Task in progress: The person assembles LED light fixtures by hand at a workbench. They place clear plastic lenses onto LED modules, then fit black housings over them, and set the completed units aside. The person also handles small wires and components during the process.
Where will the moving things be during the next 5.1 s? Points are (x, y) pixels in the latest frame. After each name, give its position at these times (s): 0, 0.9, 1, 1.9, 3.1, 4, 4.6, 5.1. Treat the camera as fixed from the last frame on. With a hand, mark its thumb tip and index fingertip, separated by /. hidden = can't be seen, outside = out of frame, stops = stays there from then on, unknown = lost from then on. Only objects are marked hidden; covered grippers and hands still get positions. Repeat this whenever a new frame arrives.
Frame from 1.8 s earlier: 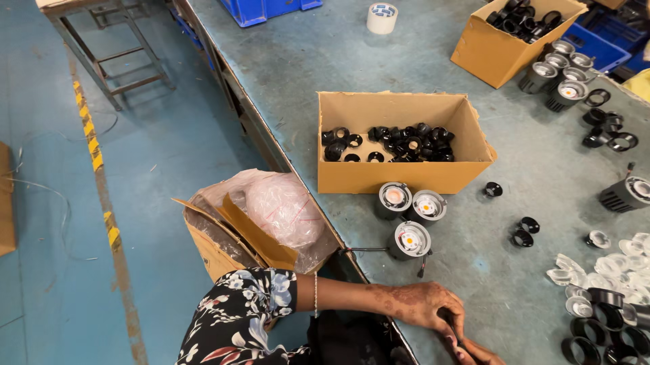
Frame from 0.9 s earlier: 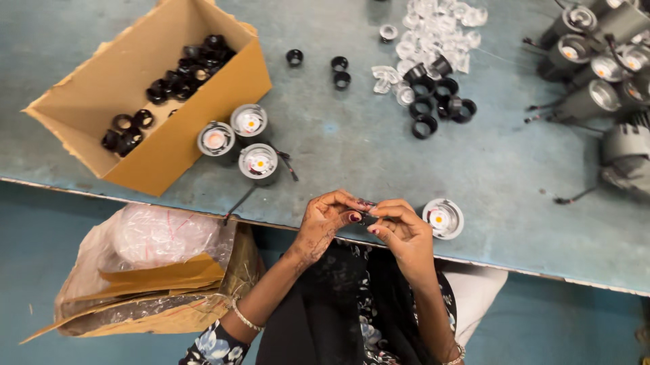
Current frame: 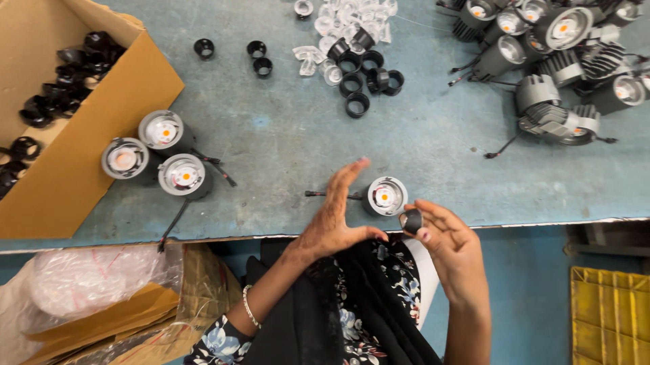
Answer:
grey cylindrical LED fixture with wire: (385, 197) (375, 201) (374, 201) (369, 201) (380, 202) (340, 60) outside outside
black lens holder with clear lens: (411, 220) (381, 200) (373, 200) (353, 198) (382, 201) (345, 55) outside outside
left hand: (385, 240)/(370, 170) (382, 227)/(377, 177) (382, 227)/(377, 177) (382, 224)/(376, 178) (381, 225)/(377, 179) (349, 92)/(320, 52) outside outside
right hand: (417, 232)/(413, 206) (403, 218)/(404, 187) (395, 216)/(394, 185) (391, 214)/(373, 194) (437, 185)/(431, 171) (445, 155)/(440, 148) (447, 154)/(443, 147) (449, 158)/(445, 150)

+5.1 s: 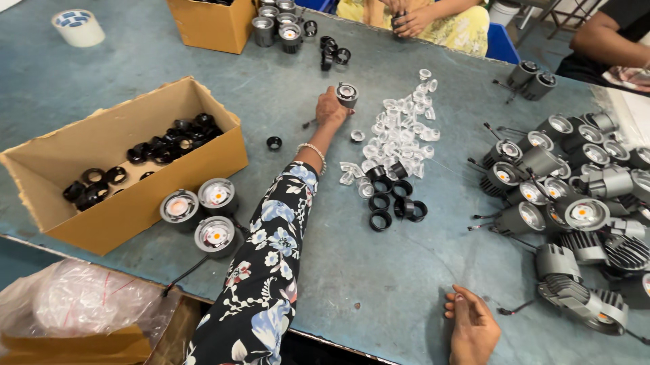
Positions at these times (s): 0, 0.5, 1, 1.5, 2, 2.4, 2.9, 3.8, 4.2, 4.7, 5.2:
grey cylindrical LED fixture with wire: (346, 96) (374, 78) (374, 78) (374, 78) (374, 78) (374, 78) (374, 78) (374, 78) (374, 78) hidden hidden
black lens holder with clear lens: (347, 91) (376, 71) (376, 71) (376, 71) (376, 71) (376, 71) (376, 71) (376, 71) (376, 71) hidden hidden
grey finned LED fixture with wire: (564, 294) (564, 294) (564, 294) (561, 278) (425, 284) (354, 288) (349, 298) stops
black lens holder: (308, 166) (308, 166) (308, 166) (308, 166) (308, 166) (308, 166) (320, 172) (343, 184) (330, 352) outside outside
clear plastic lens: hidden hidden hidden hidden hidden hidden hidden (381, 209) (365, 328) outside outside
left hand: (354, 112)/(335, 94) (428, 130)/(418, 88) (550, 271)/(559, 231) (547, 299)/(576, 267) (425, 317)/(437, 259) (370, 316)/(357, 266) (345, 195)/(326, 173) (350, 190)/(343, 183) outside/(341, 324) outside/(328, 355) outside
right hand: (459, 297)/(457, 287) (458, 289)/(454, 280) (453, 281)/(449, 274) (454, 279)/(448, 283) (447, 284)/(443, 277) (452, 290)/(448, 281) (390, 229)/(392, 215) (380, 215)/(384, 199) (369, 341)/(375, 334) outside outside

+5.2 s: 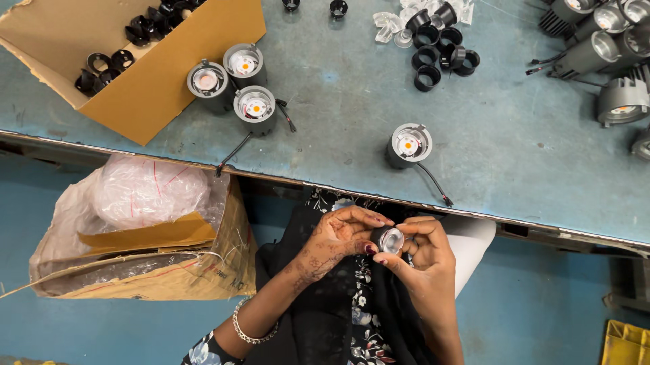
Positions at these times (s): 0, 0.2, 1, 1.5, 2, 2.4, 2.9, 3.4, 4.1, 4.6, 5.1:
black lens holder: (386, 239) (388, 237) (399, 228) (396, 228) (392, 217) (396, 211) (400, 211) (411, 216) (408, 206) (402, 207) (430, 197)
clear plastic lens: (391, 240) (392, 238) (402, 231) (400, 231) (395, 219) (393, 207) (394, 208) (408, 213) (409, 209) (407, 210) (429, 199)
left hand: (369, 245)/(378, 223) (371, 242)/(382, 221) (382, 234)/(389, 211) (380, 233)/(392, 217) (383, 221)/(392, 205) (382, 208)/(390, 199) (387, 205)/(396, 202) (396, 213)/(399, 208) (401, 226)/(401, 191) (398, 223)/(407, 197) (398, 197)/(397, 129)
right hand: (378, 255)/(399, 229) (380, 252)/(399, 227) (389, 244)/(410, 220) (386, 245)/(406, 220) (385, 235)/(396, 214) (398, 225)/(400, 209) (397, 226)/(398, 210) (410, 229)/(414, 215) (410, 226)/(421, 199) (409, 225)/(413, 197) (439, 209)/(433, 186)

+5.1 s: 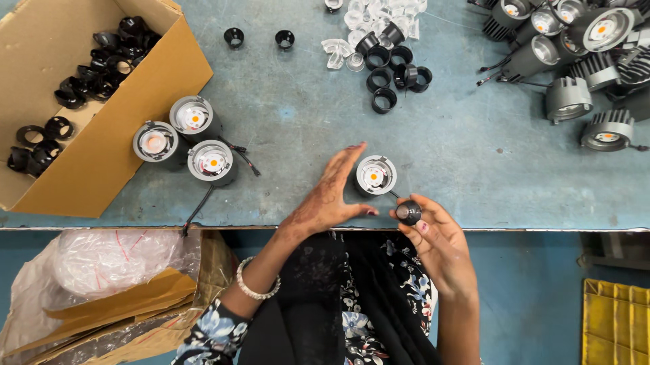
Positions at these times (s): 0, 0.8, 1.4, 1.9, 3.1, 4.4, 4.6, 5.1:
grey finned LED fixture with wire: (375, 176) (365, 175) (361, 169) (360, 168) (372, 170) (365, 167) (362, 164) outside
black lens holder: (408, 212) (381, 168) (359, 163) (361, 164) (377, 168) (368, 167) (365, 163) outside
clear plastic lens: (408, 212) (385, 168) (359, 162) (361, 164) (377, 168) (368, 167) (365, 163) outside
left hand: (378, 214)/(366, 145) (379, 204)/(375, 151) (380, 203)/(376, 150) (382, 202)/(377, 151) (383, 202)/(382, 151) (376, 191)/(369, 143) (373, 187)/(365, 139) (342, 22)/outside
right hand: (419, 222)/(411, 197) (401, 190)/(400, 163) (376, 187)/(372, 163) (379, 186)/(375, 165) (384, 186)/(374, 168) (414, 201)/(405, 191) (419, 206)/(409, 197) (495, 132)/(477, 143)

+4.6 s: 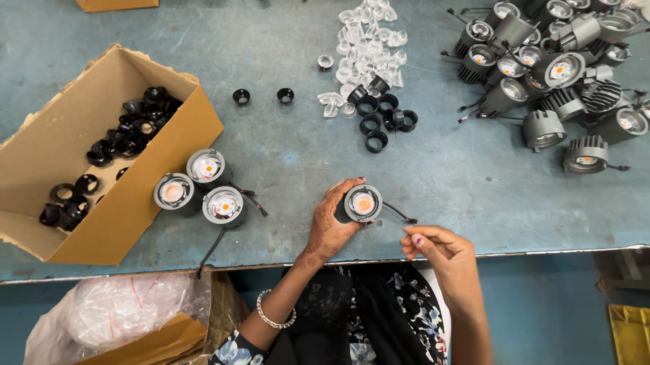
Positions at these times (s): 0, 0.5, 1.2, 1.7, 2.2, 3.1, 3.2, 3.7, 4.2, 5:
grey finned LED fixture with wire: (360, 204) (306, 70) (304, 11) outside outside hidden hidden hidden hidden hidden
black lens holder: (363, 203) (306, 67) (304, 5) outside outside hidden hidden hidden hidden hidden
clear plastic lens: (363, 203) (306, 67) (304, 5) outside outside hidden hidden hidden hidden hidden
grey cylindrical LED fixture with wire: (506, 95) (506, 95) (506, 95) (507, 87) (516, 80) (367, 243) (366, 243) (369, 247) (374, 244) (374, 244)
left hand: (373, 223)/(361, 180) (332, 83)/(292, 61) (316, 21)/(286, 9) (517, 95)/(491, 54) (520, 91)/(510, 57) (375, 265)/(367, 215) (375, 268)/(367, 216) (383, 266)/(378, 234) (434, 330)/(437, 312) (424, 341)/(428, 322)
right hand: (418, 238)/(408, 231) (481, 164)/(466, 175) (472, 163)/(460, 173) (474, 159)/(460, 171) (473, 152)/(461, 163) (404, 275)/(408, 262) (425, 266)/(427, 260) (523, 311)/(539, 300) (448, 322)/(502, 296) (436, 326)/(497, 315)

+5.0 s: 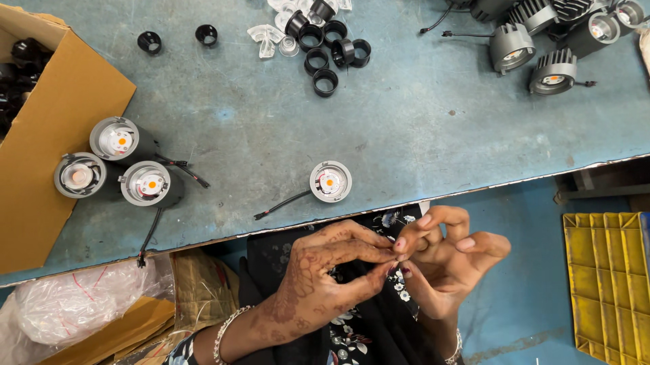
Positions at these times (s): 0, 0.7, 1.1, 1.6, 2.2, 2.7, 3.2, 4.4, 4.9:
left hand: (388, 276)/(392, 257) (388, 276)/(383, 262) (384, 278)/(387, 261) (382, 278)/(382, 266) (387, 279)/(385, 266) (379, 282)/(379, 267) (378, 278)/(374, 270) (374, 279)/(370, 271) (377, 276)/(377, 267)
right hand: (402, 259)/(463, 241) (392, 257)/(448, 239) (395, 260)/(453, 234) (389, 261)/(442, 231) (395, 264)/(456, 238) (391, 268)/(454, 241) (387, 264)/(449, 244) (385, 264)/(445, 245) (390, 263)/(452, 238)

